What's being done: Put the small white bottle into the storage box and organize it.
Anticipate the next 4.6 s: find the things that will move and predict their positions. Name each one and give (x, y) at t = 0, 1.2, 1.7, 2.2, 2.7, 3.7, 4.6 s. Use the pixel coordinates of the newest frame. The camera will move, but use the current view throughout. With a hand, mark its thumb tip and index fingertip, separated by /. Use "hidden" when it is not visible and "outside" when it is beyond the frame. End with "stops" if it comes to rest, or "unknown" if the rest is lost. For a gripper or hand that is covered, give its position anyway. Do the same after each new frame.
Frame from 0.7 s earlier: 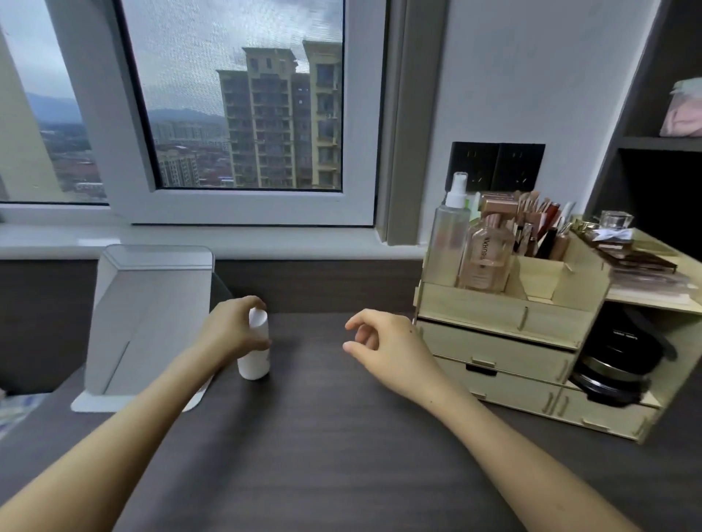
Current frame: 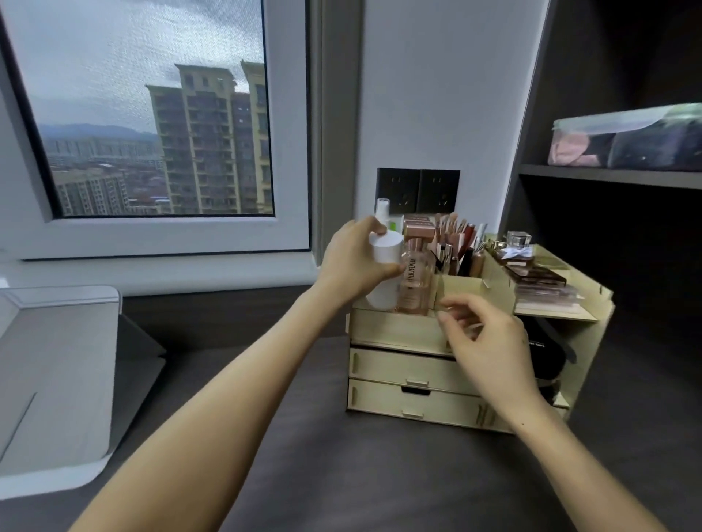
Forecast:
small white bottle: (384, 270) (378, 284) stops
left hand: (403, 266)/(382, 234) (422, 189)/(425, 185) (427, 173)/(432, 173) (444, 174)/(447, 175) (432, 177)/(436, 180) (428, 175)/(430, 178) (423, 175)/(425, 178)
right hand: (440, 312)/(435, 304) (423, 253)/(424, 246) (453, 223)/(457, 227) (459, 224)/(459, 221) (477, 240)/(481, 231) (456, 238)/(478, 227) (461, 230)/(470, 231)

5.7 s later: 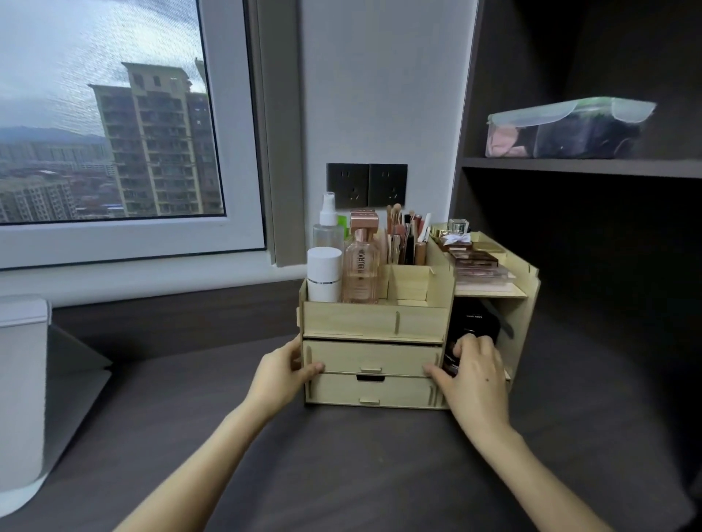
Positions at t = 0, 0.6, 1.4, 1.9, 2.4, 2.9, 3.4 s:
small white bottle: (324, 275) (324, 275) (324, 275) (340, 277) (369, 274) (390, 272) (392, 272)
wooden cosmetics storage box: (410, 324) (409, 324) (414, 323) (423, 323) (435, 311) stops
left hand: (323, 365)/(320, 339) (322, 365)/(318, 337) (329, 369)/(321, 336) (338, 369)/(330, 338) (370, 362)/(354, 339) (389, 357)/(370, 342) (392, 357)/(373, 348)
right hand: (426, 369)/(456, 357) (434, 376)/(461, 366) (442, 397)/(462, 393) (423, 392)/(442, 394) (449, 375)/(467, 374) (461, 364)/(482, 364) (462, 359)/(486, 361)

